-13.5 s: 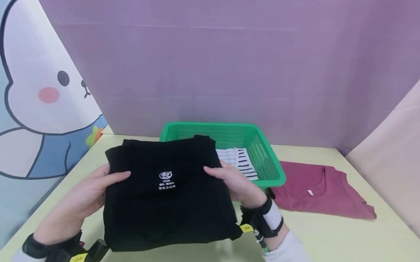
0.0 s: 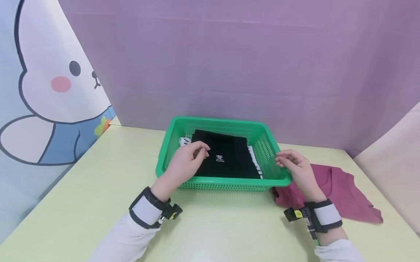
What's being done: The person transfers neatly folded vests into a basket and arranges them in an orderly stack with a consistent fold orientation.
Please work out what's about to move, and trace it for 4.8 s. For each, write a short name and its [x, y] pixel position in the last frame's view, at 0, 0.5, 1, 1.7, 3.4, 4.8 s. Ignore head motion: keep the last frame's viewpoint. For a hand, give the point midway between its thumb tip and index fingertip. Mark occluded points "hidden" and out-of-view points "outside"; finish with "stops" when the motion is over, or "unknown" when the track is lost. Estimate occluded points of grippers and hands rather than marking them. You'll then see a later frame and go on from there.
left hand: [207, 150] [212, 155] [231, 164] [269, 173] [298, 186] [293, 188]
right hand: [276, 156] [291, 162] [299, 172] [337, 178] [339, 179] unknown

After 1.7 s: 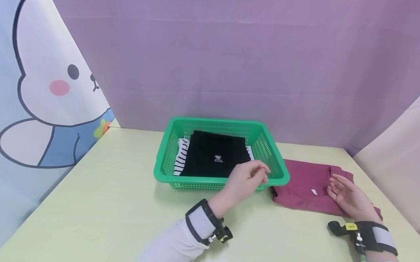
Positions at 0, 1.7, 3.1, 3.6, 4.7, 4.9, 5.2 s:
maroon folded vest: [320, 188] [320, 188] [326, 190] [327, 193] [328, 198] stops
left hand: [267, 172] [296, 185] [291, 188] [289, 181] [301, 187] [302, 188] [304, 193]

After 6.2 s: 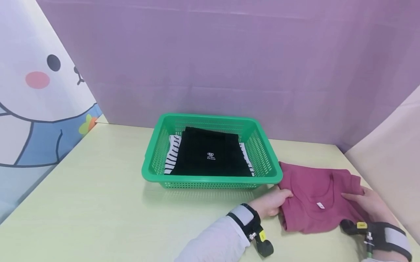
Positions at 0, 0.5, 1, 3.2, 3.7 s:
maroon folded vest: [321, 199] [323, 199] [326, 198] [299, 182] [276, 178]
left hand: [295, 192] [298, 192] [300, 192] [275, 174] [246, 165]
right hand: [343, 193] [345, 195] [354, 192] unknown

